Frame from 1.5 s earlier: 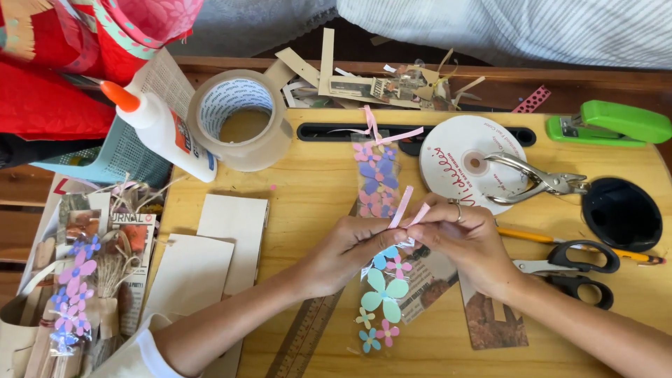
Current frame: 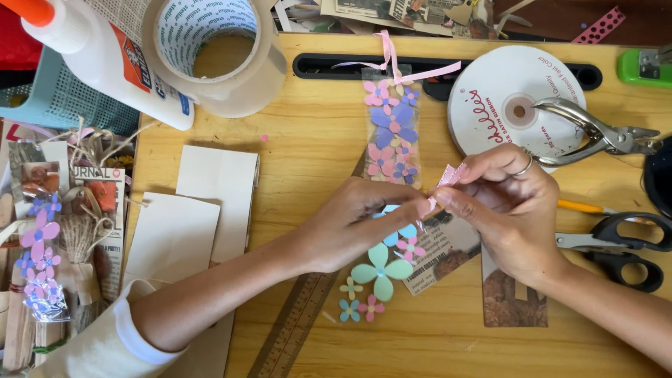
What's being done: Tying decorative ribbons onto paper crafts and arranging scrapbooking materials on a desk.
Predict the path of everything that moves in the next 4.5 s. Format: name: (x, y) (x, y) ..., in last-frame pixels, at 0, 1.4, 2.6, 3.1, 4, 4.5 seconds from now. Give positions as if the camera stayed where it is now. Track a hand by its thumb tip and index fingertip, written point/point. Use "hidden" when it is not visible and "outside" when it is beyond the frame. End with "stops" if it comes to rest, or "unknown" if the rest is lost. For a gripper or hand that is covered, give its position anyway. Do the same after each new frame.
clear bookmark with green and blue flowers and pink ribbon: (380, 268) (399, 270) (401, 265) (400, 272) (416, 249) (401, 150)
left hand: (424, 205)/(436, 226) (430, 220)/(441, 212) (429, 213)/(437, 214) (431, 217)/(444, 208) (414, 178)/(423, 163) (364, 154)/(358, 96)
right hand: (441, 199)/(463, 183) (440, 199)/(439, 187) (438, 199)/(443, 187) (433, 204)/(435, 189) (421, 209)/(417, 200) (408, 106)/(410, 84)

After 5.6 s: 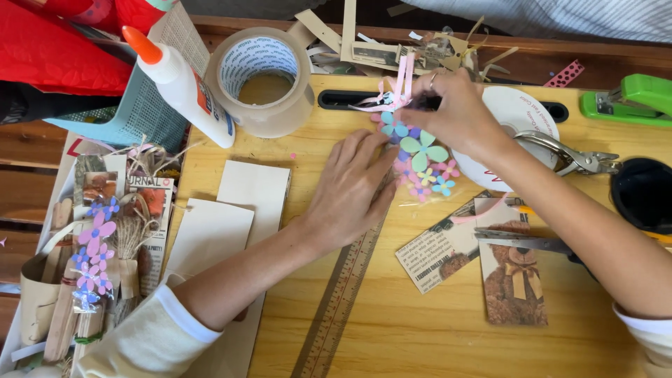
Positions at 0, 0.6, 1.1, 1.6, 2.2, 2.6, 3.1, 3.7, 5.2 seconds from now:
clear bookmark with green and blue flowers and pink ribbon: (422, 150) (458, 156) (399, 146) (389, 169) (390, 158) (421, 211) (423, 222) (429, 206) (415, 140)
clear bookmark with purple and pink flowers and pink ribbon: (405, 158) (434, 148) (391, 140) (394, 163) (397, 143) (416, 224) (421, 208) hidden (408, 134)
left hand: (400, 177)/(396, 151) (410, 181)/(412, 178) (374, 166)/(387, 146) (368, 184)/(380, 156) (424, 140)/(422, 142) (455, 191)/(459, 200) (454, 199)/(463, 201) (433, 213)/(455, 202) (366, 150)/(370, 148)
right hand: (393, 115)/(404, 113) (451, 110)/(453, 97) (432, 131)/(447, 105) (428, 173)/(420, 147) (569, 75)/(514, 52) (435, 185)/(414, 170) (424, 191)/(419, 174) (459, 213)/(459, 203) (467, 143)/(467, 131)

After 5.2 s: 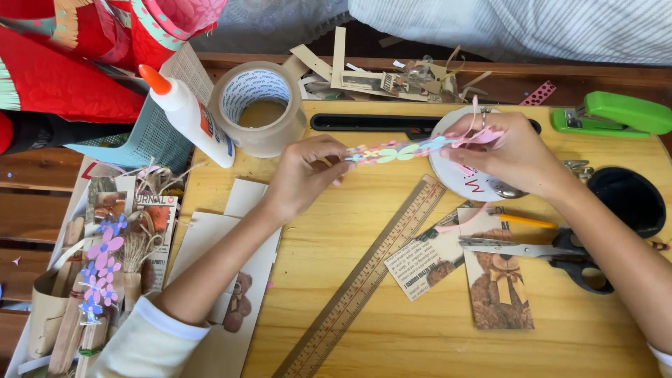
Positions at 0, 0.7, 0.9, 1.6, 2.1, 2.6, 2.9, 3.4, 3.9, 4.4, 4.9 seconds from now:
clear bookmark with green and blue flowers and pink ribbon: (397, 154) (394, 150) (394, 150) (394, 151) (393, 158) (388, 162) (381, 164) (378, 169) (377, 171) (375, 176) (385, 185)
clear bookmark with purple and pink flowers and pink ribbon: (388, 148) (400, 140) (399, 140) (395, 139) (394, 141) (392, 144) (391, 140) (387, 142) stops
left hand: (353, 164)/(356, 162) (351, 159)/(351, 140) (334, 143)/(350, 140) (338, 143)/(328, 133) (352, 162)/(324, 140) (351, 154)/(355, 150) (345, 148)/(344, 149) (343, 148)/(335, 126) (346, 149)/(346, 138) stops
right hand: (445, 156)/(444, 145) (443, 155)/(438, 133) (442, 157)/(436, 134) (441, 161)/(435, 138) (443, 165)/(433, 142) (441, 168)/(432, 144) (441, 165)/(433, 147) (441, 165)/(433, 126) (393, 192)/(393, 162) (378, 191)/(379, 145) (390, 182)/(397, 177)

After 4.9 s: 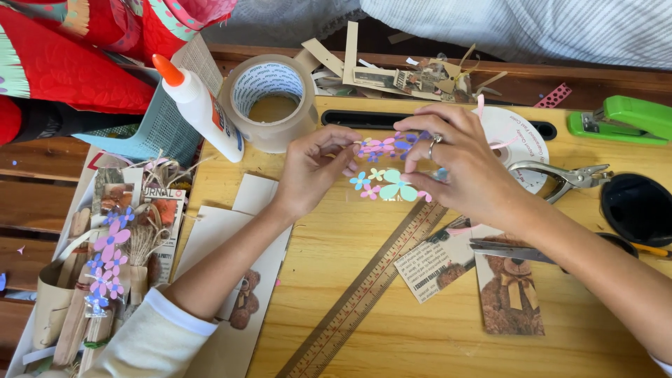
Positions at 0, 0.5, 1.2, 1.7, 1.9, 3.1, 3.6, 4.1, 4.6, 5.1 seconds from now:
clear bookmark with green and blue flowers and pink ribbon: (398, 186) (398, 154) (400, 157) (400, 160) (397, 152) (399, 155) (416, 191) (390, 157) (439, 116) (400, 176)
clear bookmark with purple and pink flowers and pink ribbon: (400, 144) (398, 139) (402, 139) (403, 148) (403, 147) (406, 146) (430, 180) (358, 139) (354, 146) (343, 146)
left hand: (357, 150)/(363, 140) (354, 145)/(365, 138) (360, 160)/(362, 133) (364, 156)/(365, 137) (369, 158)/(364, 127) (368, 164)/(369, 150) (389, 220)/(409, 196) (393, 177)/(394, 167) (381, 173)/(386, 164) (390, 179)/(382, 177)
right hand: (403, 182)/(411, 178) (406, 148)/(412, 146) (411, 147)/(409, 134) (414, 166)/(399, 143) (413, 156)/(405, 142) (440, 146)/(436, 133) (457, 164)/(449, 156) (431, 132)/(427, 122) (470, 94)/(474, 94) (426, 146)/(412, 140)

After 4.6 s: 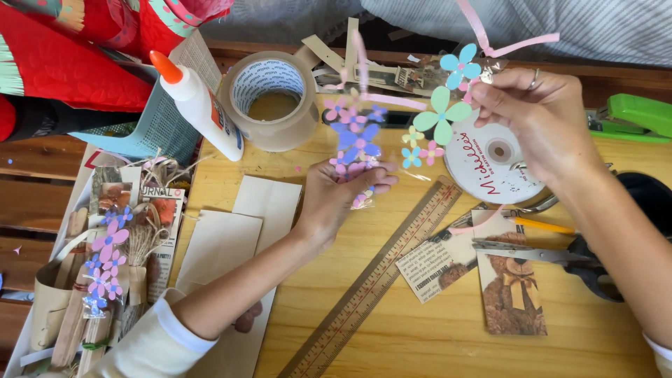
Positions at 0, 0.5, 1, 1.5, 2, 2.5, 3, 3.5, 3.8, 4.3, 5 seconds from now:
clear bookmark with green and blue flowers and pink ribbon: (442, 114) (403, 176) (399, 170) (397, 170) (432, 151) (468, 121) (407, 205) (407, 181) (404, 181) (396, 184) (383, 217)
clear bookmark with purple and pink flowers and pink ribbon: (356, 145) (345, 145) (337, 141) (335, 141) (342, 142) (333, 139) (371, 155) (382, 164) (381, 163) (416, 168) hidden
left hand: (383, 173)/(388, 164) (393, 179)/(384, 176) (388, 173)/(378, 171) (386, 173)/(376, 169) (369, 155)/(377, 143) (341, 142)/(364, 139) (382, 173)/(389, 157) (369, 163)/(394, 145) (409, 197)/(412, 164) (411, 202)/(425, 173) (422, 219)/(437, 201)
right hand: (474, 93)/(478, 93) (429, 146)/(415, 139) (427, 167)/(422, 167) (439, 132)/(454, 152) (461, 110)/(455, 106) (495, 78)/(497, 81) (424, 162)/(414, 159) (429, 138)/(425, 130) (426, 142)/(426, 132) (404, 177)/(394, 160) (398, 227)/(382, 214)

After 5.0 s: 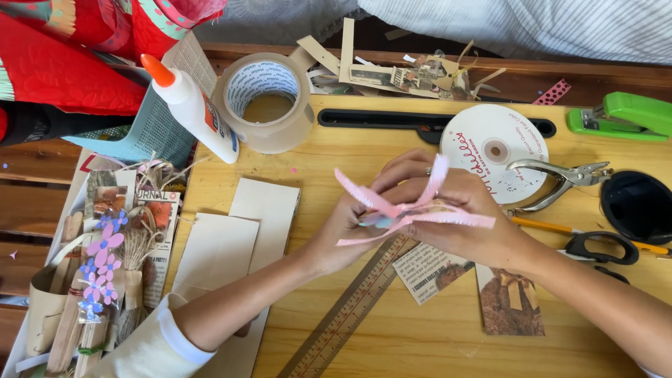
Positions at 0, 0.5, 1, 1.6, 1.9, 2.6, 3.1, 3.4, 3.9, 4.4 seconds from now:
clear bookmark with green and blue flowers and pink ribbon: (378, 218) (379, 221) (396, 192) (429, 154) (444, 144) (429, 135) (418, 129) (434, 146) (435, 158) (426, 146)
clear bookmark with purple and pink flowers and pink ribbon: hidden hidden (388, 185) (418, 144) (433, 130) (413, 118) (405, 117) (420, 127) (430, 126) (417, 115)
left hand: (417, 221)/(432, 202) (401, 219)/(428, 203) (411, 205)/(415, 228) (411, 208)/(427, 227) (404, 202)/(419, 215) (388, 187)/(399, 202) (391, 187)/(397, 196) (389, 188)/(398, 191) (390, 188)/(401, 188) (383, 182)/(393, 185)
right hand: (392, 229)/(376, 216) (393, 230)/(375, 213) (398, 185)/(379, 169) (434, 131)/(429, 115) (452, 120)/(454, 104) (395, 199)/(388, 175) (396, 196)/(392, 186) (396, 197)/(393, 182) (411, 194)/(402, 168) (413, 190)/(410, 184)

